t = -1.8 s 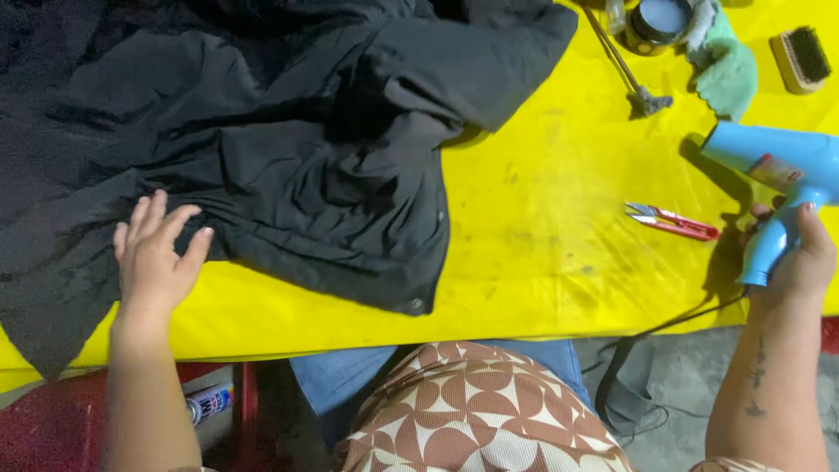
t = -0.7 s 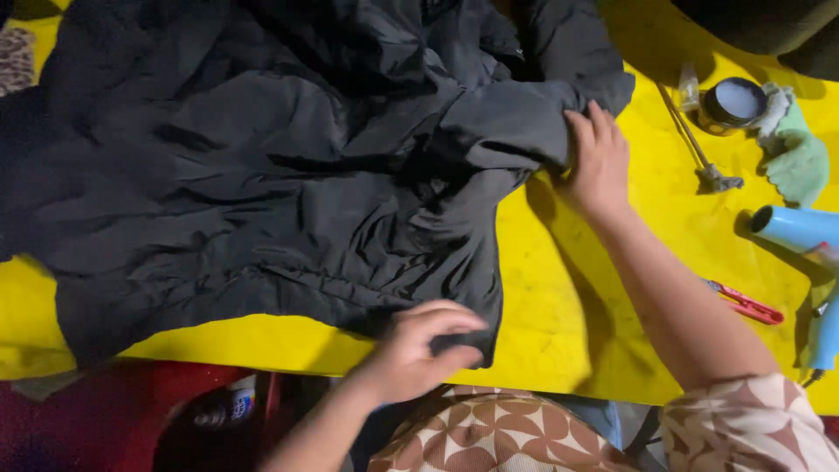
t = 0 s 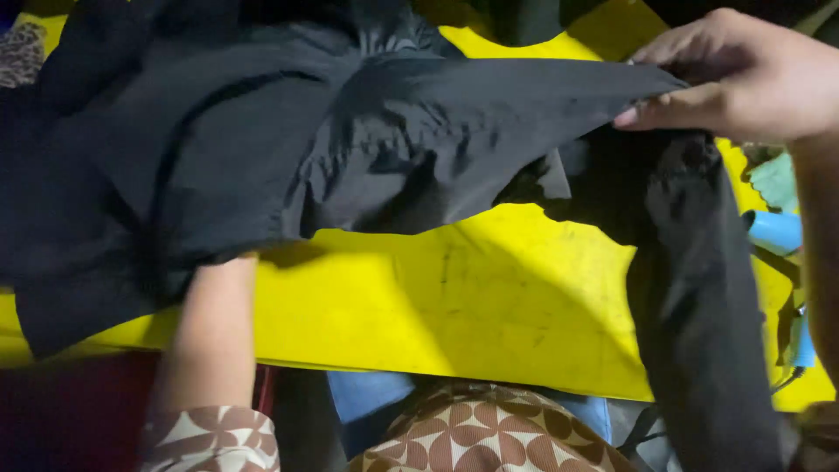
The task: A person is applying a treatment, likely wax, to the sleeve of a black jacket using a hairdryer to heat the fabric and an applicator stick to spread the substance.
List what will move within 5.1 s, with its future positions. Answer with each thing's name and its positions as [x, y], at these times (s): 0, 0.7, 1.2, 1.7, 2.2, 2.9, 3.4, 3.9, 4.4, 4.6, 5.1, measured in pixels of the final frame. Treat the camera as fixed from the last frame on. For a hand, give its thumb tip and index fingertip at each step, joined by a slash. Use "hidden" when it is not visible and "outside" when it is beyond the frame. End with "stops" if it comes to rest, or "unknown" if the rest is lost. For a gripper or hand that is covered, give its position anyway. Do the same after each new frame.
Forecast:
black jacket: [275, 151] [255, 209] [257, 209] [269, 216] [268, 216] [260, 218] [268, 224] [305, 181] stops
cloth-tipped applicator stick: [681, 154] [681, 154] [681, 154] [681, 154] [681, 154] [681, 154] [681, 154] [681, 154] [681, 154] [668, 138] [742, 143]
left hand: [355, 235]/[341, 187] [202, 296]/[192, 277] [161, 302]/[163, 315] [404, 257]/[392, 215] [310, 217]/[280, 186] [209, 147]/[178, 166] [411, 246]/[402, 218] [460, 286]/[433, 230] [415, 263]/[379, 206] [414, 266]/[379, 210] [412, 268]/[379, 213]
right hand: [616, 120]/[617, 115] [620, 301]/[629, 247] [630, 313]/[639, 244] [424, 294]/[433, 235] [600, 229]/[625, 201] [746, 260]/[725, 253] [558, 279]/[580, 237] [525, 296]/[556, 236] [656, 180]/[678, 162] [676, 176]/[680, 154] [730, 141]/[724, 142]

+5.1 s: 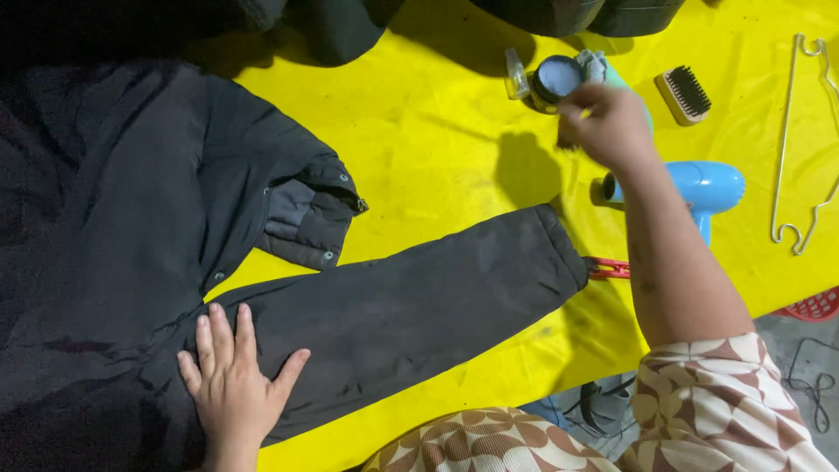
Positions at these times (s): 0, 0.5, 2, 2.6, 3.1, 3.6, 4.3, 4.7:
cloth-tipped applicator stick: [577, 115] [605, 61] [594, 96] [535, 195] [522, 264] [542, 241] [536, 239] [496, 256]
left hand: [302, 355]/[242, 309] [304, 352]/[245, 309] [305, 351]/[245, 307] [302, 356]/[245, 312] [411, 352]/[397, 310] [359, 380]/[304, 328] [263, 381]/[202, 346] [190, 401]/[117, 369]
right hand: [567, 114]/[562, 115] [572, 62]/[577, 62] [587, 86]/[575, 95] [539, 177]/[525, 186] [462, 285]/[467, 273] [496, 271]/[502, 261] [479, 272]/[490, 270] [479, 281]/[487, 275]

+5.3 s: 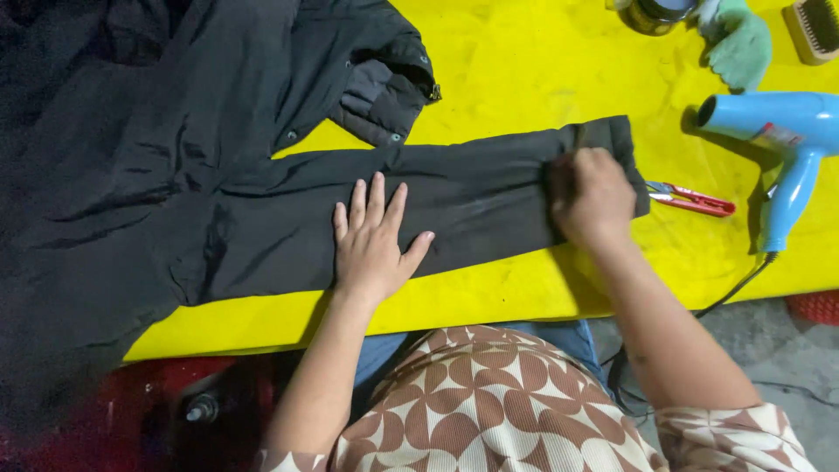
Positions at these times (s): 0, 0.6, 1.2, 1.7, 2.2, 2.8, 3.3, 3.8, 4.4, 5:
cloth-tipped applicator stick: [574, 155] [567, 168] [507, 182] [435, 177] [523, 151] [532, 144] [576, 128] [524, 148] [501, 172] [489, 180]
left hand: [431, 234]/[404, 185] [401, 232]/[369, 184] [326, 218]/[288, 177] [433, 238]/[425, 203] [434, 243]/[418, 201] [428, 246]/[407, 204] stops
right hand: [551, 182]/[559, 171] [527, 190]/[538, 177] [491, 200]/[492, 185] [442, 202]/[455, 192] [477, 190]/[491, 177] [479, 187]/[498, 177] [528, 172]/[548, 161] [497, 185]/[512, 174] [483, 199]/[495, 187] [461, 210]/[472, 195]

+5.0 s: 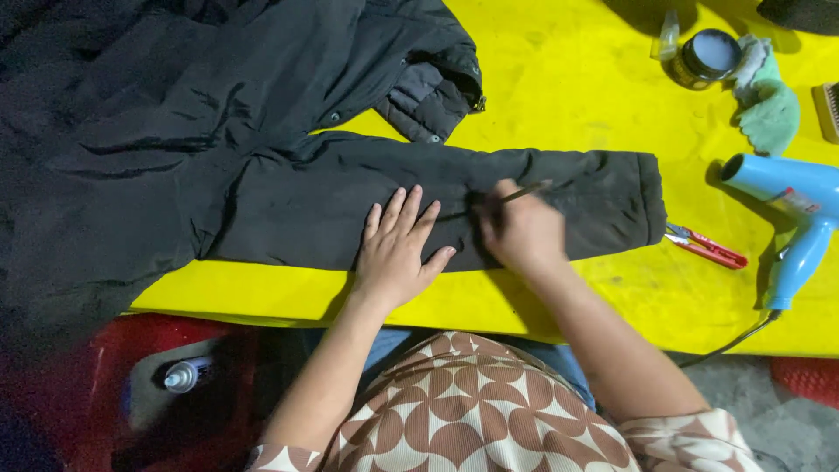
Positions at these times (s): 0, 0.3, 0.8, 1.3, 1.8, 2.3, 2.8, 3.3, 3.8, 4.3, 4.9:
cloth-tipped applicator stick: [519, 194] [593, 174] [605, 176] [504, 189] [448, 202] [532, 165] [552, 197] [479, 197] [381, 192] [500, 168] [758, 25]
left hand: [453, 250]/[437, 206] [454, 249]/[439, 204] [455, 251]/[439, 205] [454, 251]/[438, 207] [449, 252]/[431, 210] [376, 222]/[347, 188] [350, 219]/[311, 179] [344, 216]/[305, 178] [321, 206]/[273, 167] [324, 207]/[278, 169] [320, 220]/[279, 180]
right hand: [487, 218]/[501, 206] [570, 198]/[586, 189] [550, 201]/[567, 192] [475, 211]/[489, 207] [446, 205]/[458, 200] [491, 198]/[507, 196] [500, 210]/[512, 202] [440, 210]/[445, 200] [367, 211]/[374, 203] [457, 193]/[468, 181] [740, 32]/[749, 22]

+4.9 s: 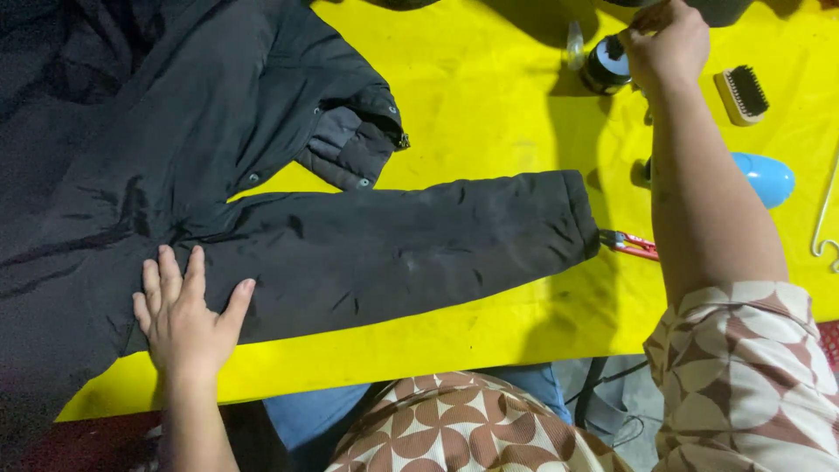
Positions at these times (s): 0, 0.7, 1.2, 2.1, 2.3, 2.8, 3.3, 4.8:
cloth-tipped applicator stick: [645, 26] [634, 40] [551, 97] [346, 239] [417, 197] [346, 244] [323, 232] [298, 248]
left hand: [247, 286]/[197, 250] [286, 292]/[252, 258] [434, 294]/[433, 264] [253, 294]/[219, 261] [256, 299]/[224, 262] [259, 302]/[225, 262] [259, 305]/[225, 265] [265, 298]/[209, 260]
right hand: [631, 34]/[636, 25] [625, 50]/[624, 38] unknown

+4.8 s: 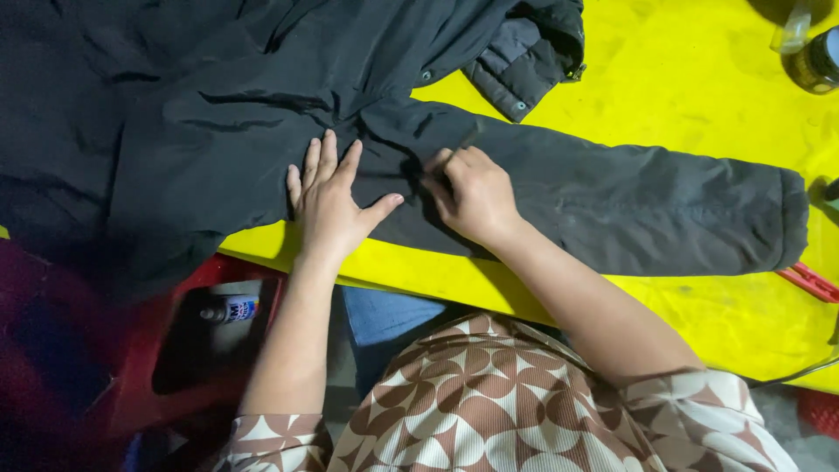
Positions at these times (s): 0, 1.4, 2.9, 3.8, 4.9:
cloth-tipped applicator stick: [448, 157] [420, 171] [431, 173] [598, 150] [524, 167]
left hand: [399, 196]/[358, 143] [396, 205]/[361, 147] [345, 192]/[281, 131] [395, 209]/[374, 159] [419, 206]/[379, 159]
right hand: [428, 181]/[441, 184] [414, 195]/[422, 189] [402, 193]/[406, 187] [514, 183]/[524, 171] [490, 185]/[501, 180]

